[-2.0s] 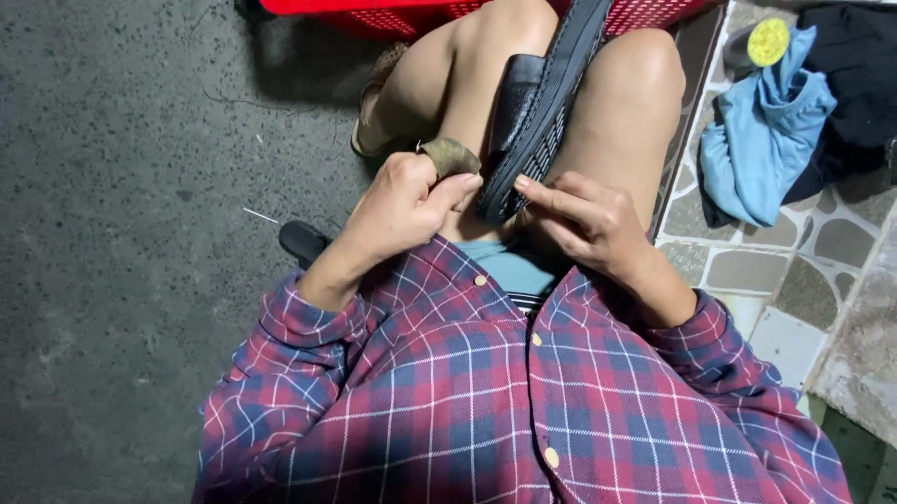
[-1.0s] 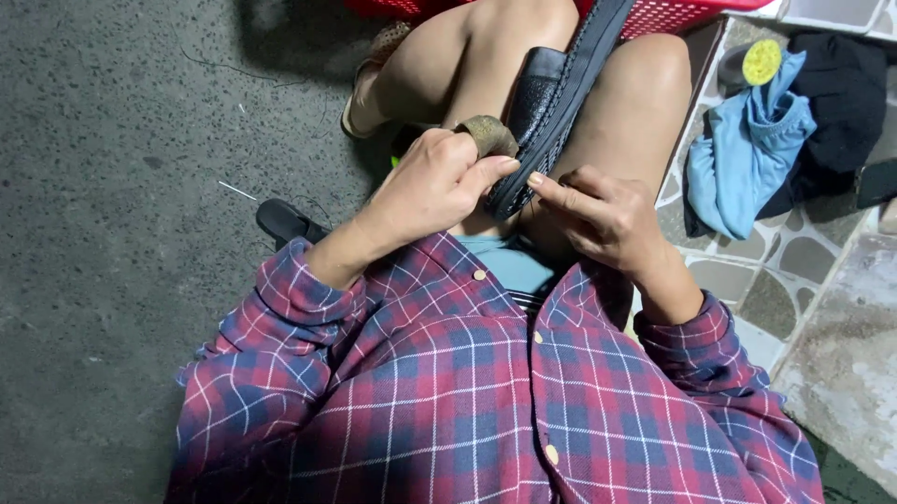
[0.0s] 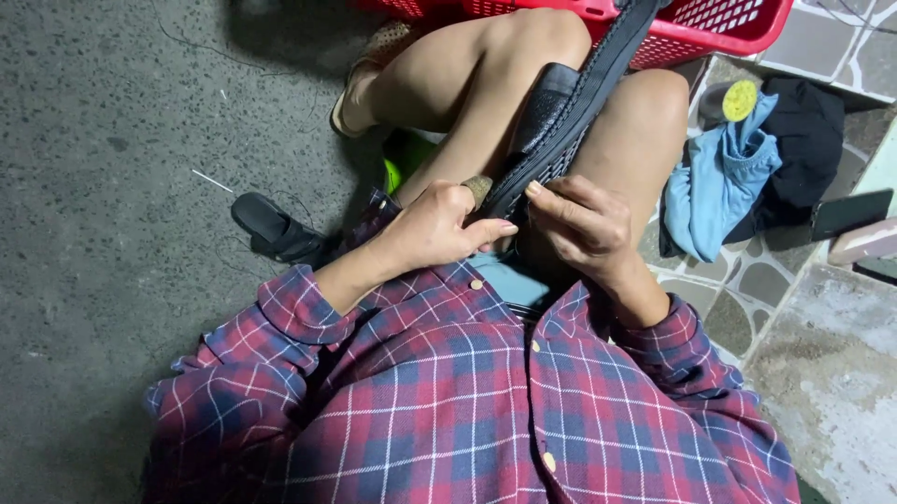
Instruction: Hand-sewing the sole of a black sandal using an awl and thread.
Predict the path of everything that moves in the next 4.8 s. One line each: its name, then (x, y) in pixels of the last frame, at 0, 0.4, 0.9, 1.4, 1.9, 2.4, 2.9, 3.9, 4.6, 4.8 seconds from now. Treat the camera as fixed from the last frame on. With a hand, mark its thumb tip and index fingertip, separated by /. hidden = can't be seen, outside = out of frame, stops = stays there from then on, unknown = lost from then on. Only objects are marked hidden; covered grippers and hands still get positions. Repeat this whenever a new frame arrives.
black slide sandal: (572, 108) (573, 109) (582, 112) (608, 116) (615, 119) (594, 117) (588, 121) (598, 135) stops
left hand: (514, 228)/(479, 243) (515, 227)/(479, 236) (466, 214)/(470, 219) (523, 228)/(533, 222) (531, 238)/(542, 235) (485, 186)/(478, 174) (493, 201)/(469, 204) (500, 218)/(536, 221) (487, 202)/(516, 214) (488, 207)/(522, 215)
right hand: (533, 210)/(520, 190) (529, 208)/(524, 191) (539, 212)/(540, 194) (535, 212)/(536, 198) (537, 212)/(537, 201) (541, 216)/(541, 199) (536, 210)/(538, 200) (615, 251)/(580, 207) (584, 236)/(584, 211) (565, 231)/(562, 198)

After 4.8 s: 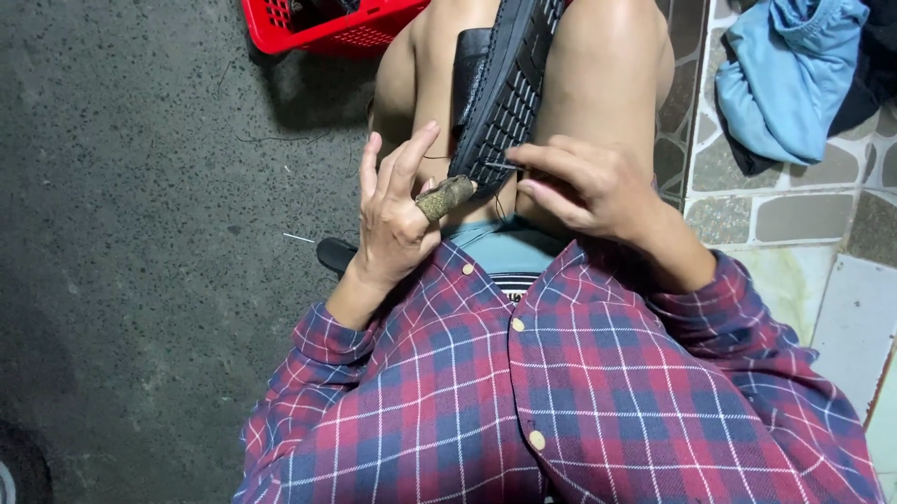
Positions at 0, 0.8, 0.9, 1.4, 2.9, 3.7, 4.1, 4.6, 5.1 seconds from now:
black slide sandal: (505, 81) (513, 62) stops
wooden-handled awl: (519, 168) (538, 153) (563, 171) (672, 188) (541, 186) (524, 195) (571, 177) (536, 196) (527, 186)
black sewing thread: (500, 210) (506, 218) (506, 219) (600, 170) (612, 164) (604, 168) (626, 154) (617, 152) (611, 154)
left hand: (435, 186)/(471, 183) (498, 185)/(467, 125) (490, 181)/(459, 124) (496, 173)/(466, 120) (500, 183)/(466, 124) (500, 185)/(466, 124) stops
right hand: (523, 184)/(509, 155) (515, 161)/(505, 151) (543, 165)/(539, 161) (610, 192)/(641, 151) (498, 206)/(509, 191) (489, 206)/(491, 187) (522, 189)/(528, 184) (498, 213)/(516, 161) (493, 199)/(499, 186)

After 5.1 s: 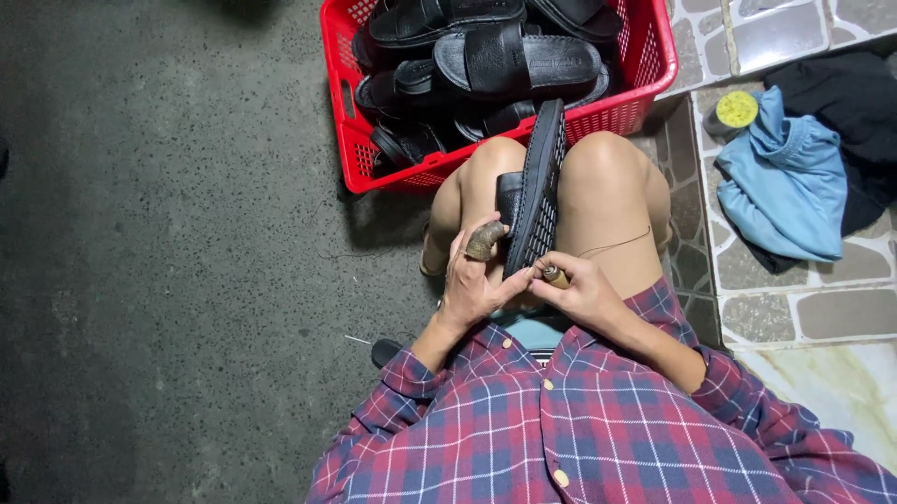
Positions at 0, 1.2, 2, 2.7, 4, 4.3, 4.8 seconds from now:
black slide sandal: (534, 190) (536, 188) (542, 174) (538, 179) (541, 182) (541, 182) (540, 172)
wooden-handled awl: (554, 276) (616, 210) (597, 178) (621, 266) (640, 273) (653, 253) (652, 242)
black sewing thread: (614, 245) (568, 222) (573, 243) (575, 256) (578, 261) (585, 231) (583, 225)
left hand: (534, 273)/(505, 229) (556, 275)/(550, 248) (570, 272)/(567, 240) (569, 277)/(566, 247) (574, 273)/(564, 255) (573, 276)/(568, 253) (546, 275)/(576, 245)
right hand: (526, 288)/(531, 276) (578, 223)/(579, 231) (575, 194)/(577, 201) (589, 273)/(587, 266) (603, 287)/(597, 288) (613, 262)/(606, 263) (612, 254)/(602, 254)

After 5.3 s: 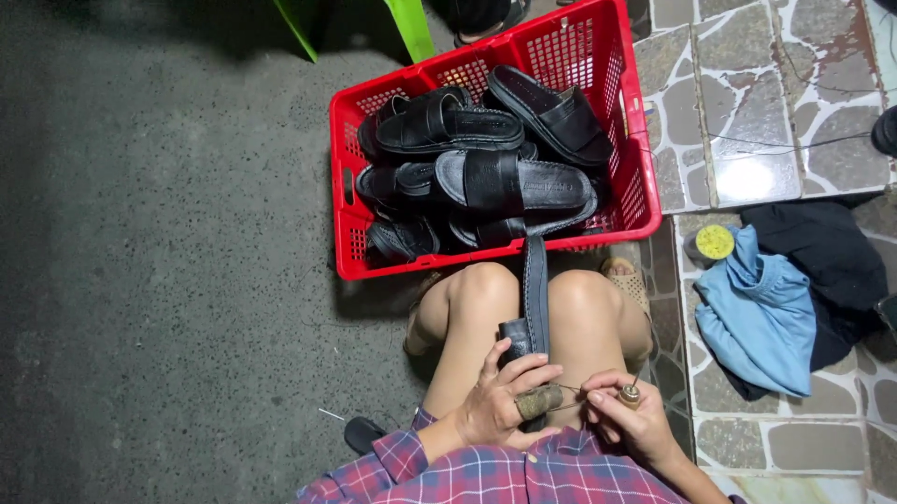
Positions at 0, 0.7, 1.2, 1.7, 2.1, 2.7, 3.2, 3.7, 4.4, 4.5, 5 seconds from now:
black slide sandal: (530, 325) (537, 347) (545, 341) (463, 312) (487, 342) (474, 353) (457, 331) stops
wooden-handled awl: (629, 395) (666, 379) (713, 383) (592, 383) (595, 366) (538, 248) (527, 241) stops
black sewing thread: (569, 391) (588, 406) (606, 420) hidden hidden hidden hidden hidden hidden hidden hidden
left hand: (561, 433)/(560, 399) (524, 370)/(508, 331) (547, 373)/(546, 356) (470, 344)/(473, 338) (460, 330)/(457, 322) (421, 392)/(416, 349) (415, 374)/(405, 350) (412, 362)/(405, 342) stops
right hand: (591, 396)/(583, 392) (628, 375)/(623, 368) (679, 375)/(685, 355) (549, 393)/(553, 345) (544, 368)/(555, 329) (499, 248)/(501, 240) (495, 237)/(496, 241) stops

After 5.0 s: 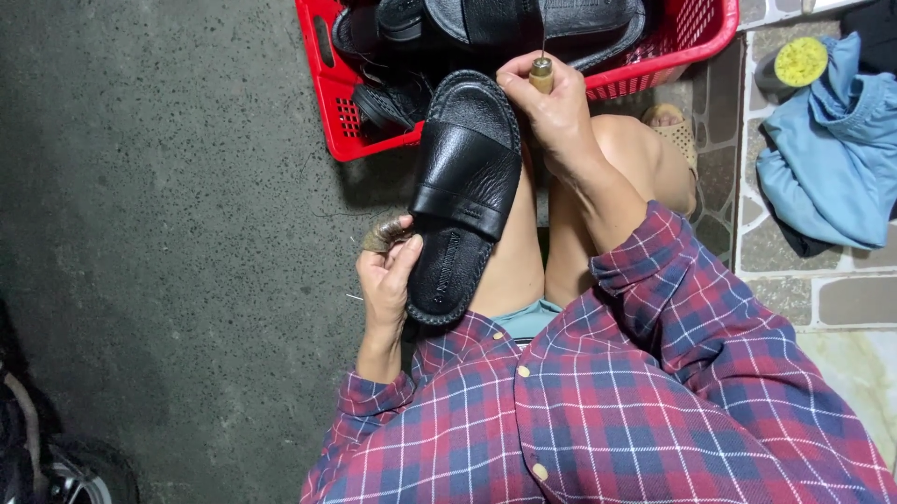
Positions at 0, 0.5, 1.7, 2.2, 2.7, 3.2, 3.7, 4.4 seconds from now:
black slide sandal: (462, 196) (461, 203) (452, 202) (452, 202) (387, 179) (390, 186) (383, 173) (478, 173)
wooden-handled awl: (541, 73) (528, 72) (500, 88) (503, 89) (523, 87) (519, 91) (519, 139) (628, 216)
left hand: (417, 241)/(407, 222) (416, 240)/(407, 221) (414, 243)/(412, 232) (415, 240)/(408, 224) (376, 240)/(355, 218) (377, 245)/(356, 226) (373, 233)/(340, 216) (376, 171)/(354, 138)
right hand: (500, 77)/(502, 79) (494, 81)/(497, 78) (480, 105)/(479, 97) (481, 108)/(482, 99) (487, 101)/(493, 101) (482, 105)/(487, 103) (478, 148)/(476, 137) (583, 239)/(565, 170)

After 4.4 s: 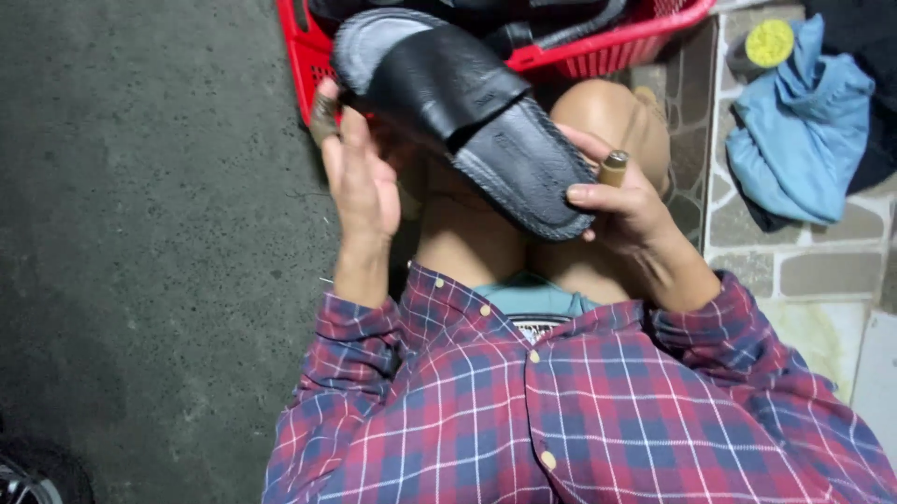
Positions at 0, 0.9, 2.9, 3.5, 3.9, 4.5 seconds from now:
black slide sandal: (462, 123) (392, 120) hidden hidden hidden hidden
wooden-handled awl: (612, 168) (578, 161) hidden (619, 70) (629, 71) (661, 70)
left hand: (356, 118)/(331, 85) (311, 137)/(317, 117) (559, 247)/(569, 236) (526, 219)/(533, 208) (472, 125)/(476, 120) outside
right hand: (569, 190)/(550, 124) (532, 182)/(525, 122) outside (581, 64)/(567, 35) (606, 66)/(589, 34) (639, 65)/(623, 31)

